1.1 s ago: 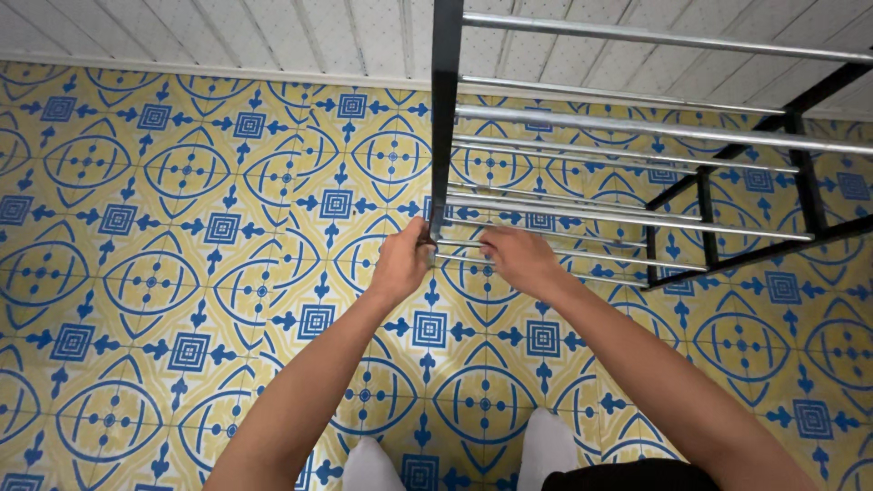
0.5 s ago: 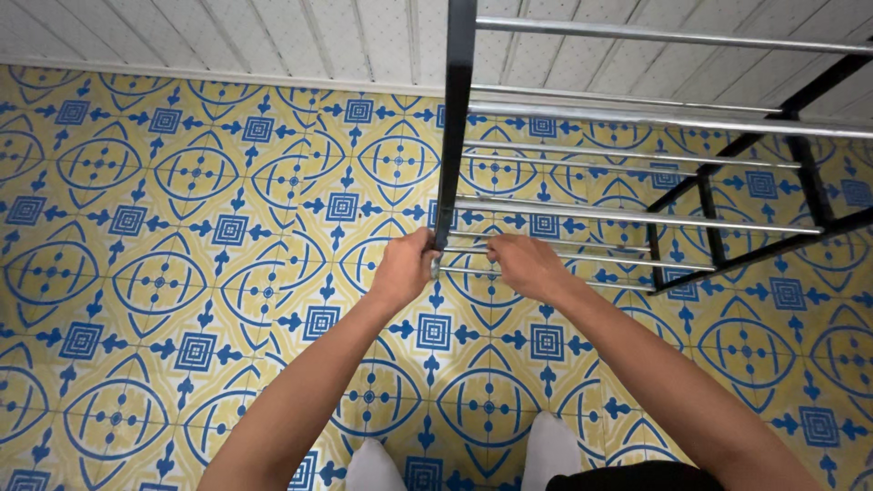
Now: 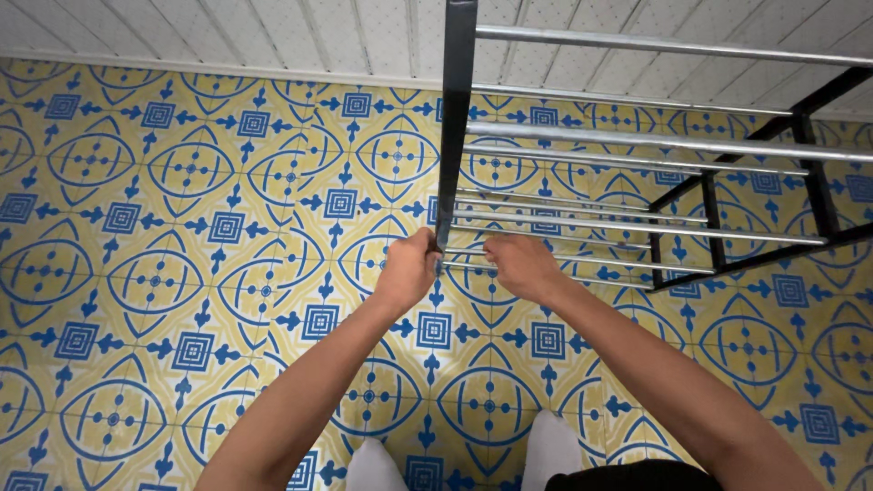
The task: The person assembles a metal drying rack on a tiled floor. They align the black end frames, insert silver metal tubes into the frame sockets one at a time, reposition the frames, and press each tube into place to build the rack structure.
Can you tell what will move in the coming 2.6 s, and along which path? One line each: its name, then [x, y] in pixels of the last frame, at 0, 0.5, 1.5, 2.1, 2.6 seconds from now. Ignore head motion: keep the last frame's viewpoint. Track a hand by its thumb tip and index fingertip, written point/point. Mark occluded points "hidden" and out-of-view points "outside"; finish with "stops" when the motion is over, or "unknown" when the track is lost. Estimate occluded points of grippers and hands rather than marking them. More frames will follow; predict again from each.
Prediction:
black end frame: [454, 120] [460, 121] [457, 105] [456, 107] [438, 108]
left hand: [436, 252]/[433, 243] [437, 254]/[434, 244] [440, 207]/[426, 190] [442, 196]/[428, 184] [432, 201]/[431, 193]
right hand: [491, 255]/[493, 257] [490, 254]/[490, 256] [472, 205]/[466, 186] [482, 210]/[463, 196] [481, 211]/[466, 192]

